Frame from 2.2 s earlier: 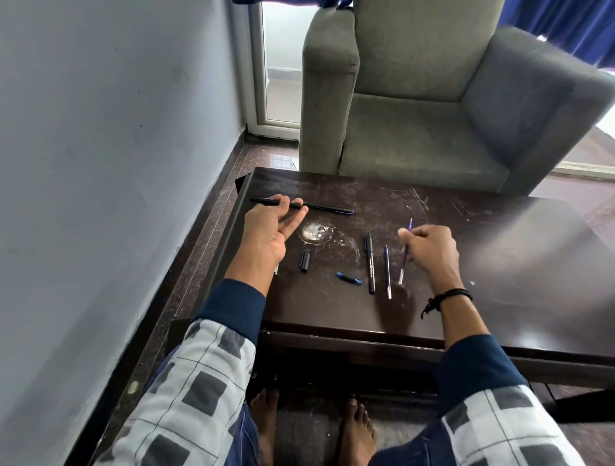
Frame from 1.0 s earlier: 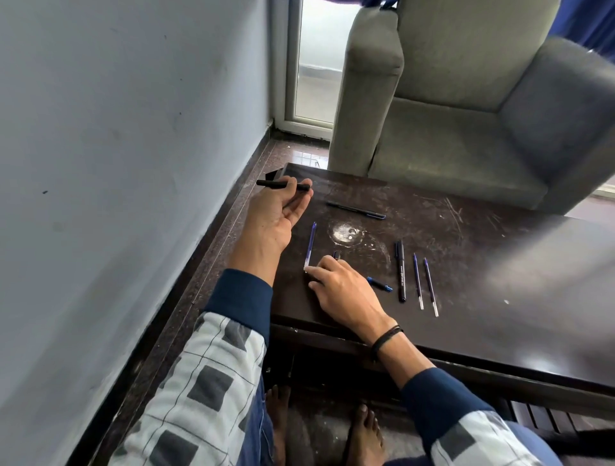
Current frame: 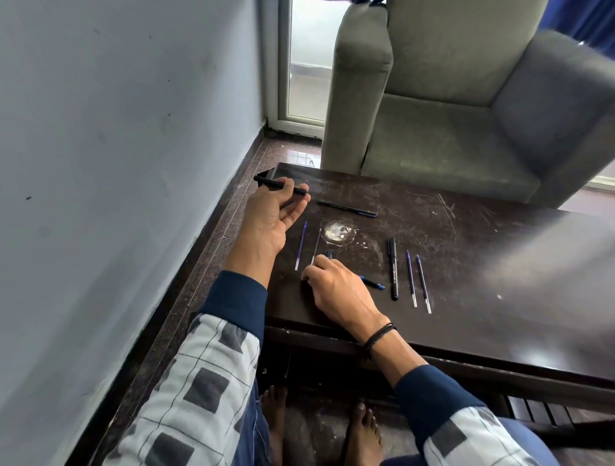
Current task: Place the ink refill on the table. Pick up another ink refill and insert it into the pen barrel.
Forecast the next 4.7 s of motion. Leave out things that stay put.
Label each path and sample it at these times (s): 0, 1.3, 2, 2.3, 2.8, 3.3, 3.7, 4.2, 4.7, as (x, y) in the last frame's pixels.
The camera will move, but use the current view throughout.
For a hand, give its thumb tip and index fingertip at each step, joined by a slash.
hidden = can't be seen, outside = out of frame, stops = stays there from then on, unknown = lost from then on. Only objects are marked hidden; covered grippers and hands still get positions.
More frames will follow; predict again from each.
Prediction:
black pen barrel: (281, 185) (303, 185) (327, 194) (324, 193) (327, 199) (310, 191) (313, 194) (317, 195) (317, 198)
thin ink refill: (316, 247) (337, 232) (350, 224) (352, 225) (347, 228) (337, 226) stops
left hand: (294, 184)/(292, 182) (316, 187)/(314, 185) (340, 203)/(340, 197) (336, 199)/(335, 194) (335, 209)/(337, 204) (319, 199)/(321, 193) (321, 202)/(324, 197) (325, 204)/(328, 199) (330, 205)/(330, 203)
right hand: (313, 278)/(306, 276) (329, 238)/(320, 230) (343, 225)/(352, 223) (347, 222)/(357, 224) (343, 231)/(352, 225) (343, 237)/(342, 233) (335, 235)/(345, 234) (335, 236)/(344, 235) (341, 237)/(344, 235)

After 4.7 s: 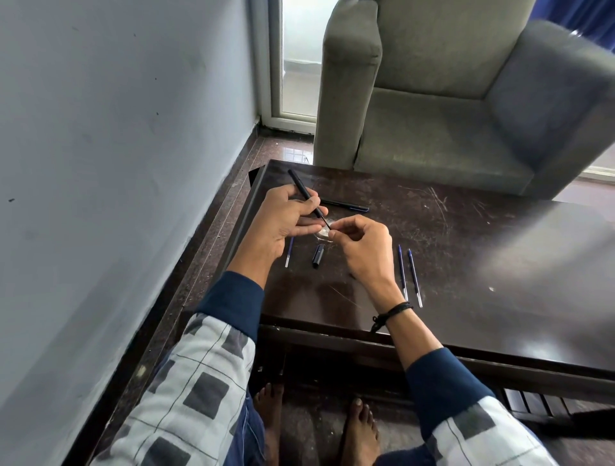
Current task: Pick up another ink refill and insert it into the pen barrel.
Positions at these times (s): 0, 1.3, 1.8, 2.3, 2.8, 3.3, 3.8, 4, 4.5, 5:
black pen barrel: (305, 193) (301, 190) (302, 191) (310, 195) (317, 198) (316, 198) stops
blue pen tip section: hidden (344, 246) (343, 248) (335, 233) (335, 227) stops
left hand: (317, 201)/(318, 198) (311, 198)/(313, 194) (312, 199)/(314, 195) (321, 205)/(323, 202) (329, 208)/(328, 206) (330, 209)/(327, 205) (331, 207)/(325, 205) (333, 208)/(329, 205) (329, 205)/(327, 202) (328, 203)/(326, 200)
right hand: (329, 233)/(332, 230) (340, 245)/(344, 241) (338, 246)/(339, 242) (336, 238)/(337, 235) (336, 232)/(336, 226) (333, 233)/(337, 227) (334, 229)/(339, 228) (341, 228)/(346, 226) stops

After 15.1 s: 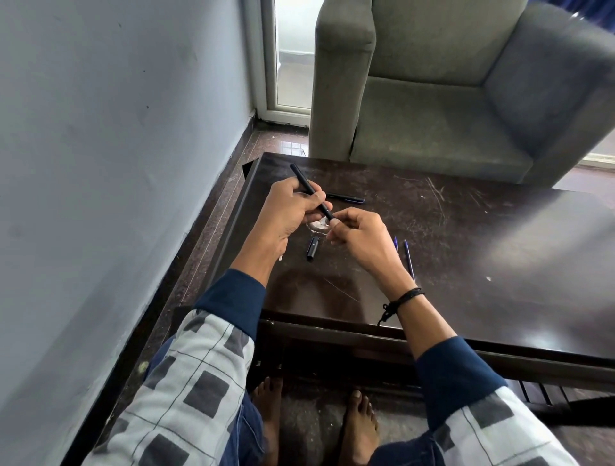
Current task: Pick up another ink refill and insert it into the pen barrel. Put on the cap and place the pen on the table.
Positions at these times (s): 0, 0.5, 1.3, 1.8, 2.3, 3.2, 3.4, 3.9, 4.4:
black pen barrel: (307, 186) (309, 188) (310, 187) (309, 185) (308, 189) (284, 176) (286, 178) (287, 178) (292, 181)
blue pen tip section: (329, 214) (328, 216) (331, 218) (333, 215) (331, 218) (317, 204) (319, 204) (320, 206) (323, 211)
black pen cap: (312, 247) (312, 247) (312, 247) (312, 247) (312, 247) (312, 247) (316, 253) (330, 231) (332, 220)
left hand: (319, 196)/(320, 192) (320, 196)/(321, 192) (324, 194)/(323, 192) (321, 187)/(322, 189) (318, 192)/(322, 195) (291, 173)/(294, 175) (293, 174)/(295, 176) (293, 175)/(295, 178) (298, 176)/(301, 179)
right hand: (331, 220)/(327, 222) (331, 219)/(326, 225) (322, 222)/(328, 222) (328, 221)/(332, 221) (329, 227)/(331, 228) (330, 256)/(308, 238) (331, 263)/(314, 245) (334, 238)/(334, 233) (332, 225)/(335, 221)

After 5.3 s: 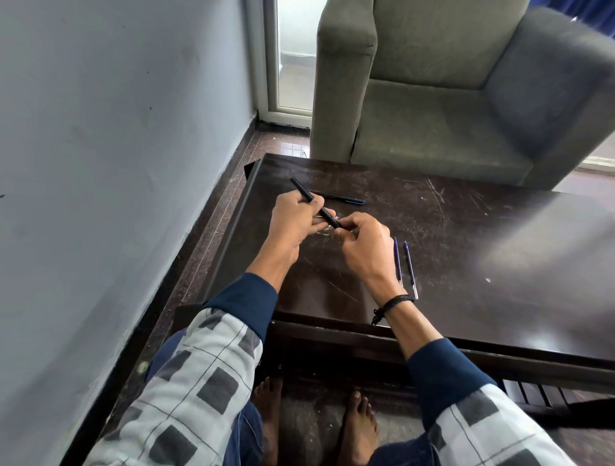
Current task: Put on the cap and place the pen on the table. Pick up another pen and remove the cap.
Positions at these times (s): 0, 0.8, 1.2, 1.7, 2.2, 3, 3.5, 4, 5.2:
black pen barrel: (309, 197) (328, 205) (323, 198) (329, 199) stops
black pen cap: (335, 223) (366, 214) (350, 204) (353, 203) stops
black pen with white lettering: hidden (380, 266) (380, 266) (380, 266) (380, 266) (344, 263) (344, 255) (341, 242) (344, 240)
black pen cap: hidden hidden hidden hidden hidden (331, 248) (332, 241) (330, 234) (317, 221)
left hand: (318, 201)/(321, 201) (304, 198)/(310, 202) (304, 194)/(304, 192) (308, 194)/(309, 194) (307, 186)/(311, 190) (325, 245)/(323, 247) (334, 241)/(336, 241) (335, 225)/(333, 231) (314, 208)/(315, 218)
right hand: (339, 230)/(337, 227) (365, 217)/(363, 212) (355, 208)/(354, 203) (358, 206)/(359, 202) (373, 210)/(373, 206) (359, 284)/(350, 261) (342, 250)/(342, 250) (339, 245)/(338, 239) (345, 242)/(347, 248)

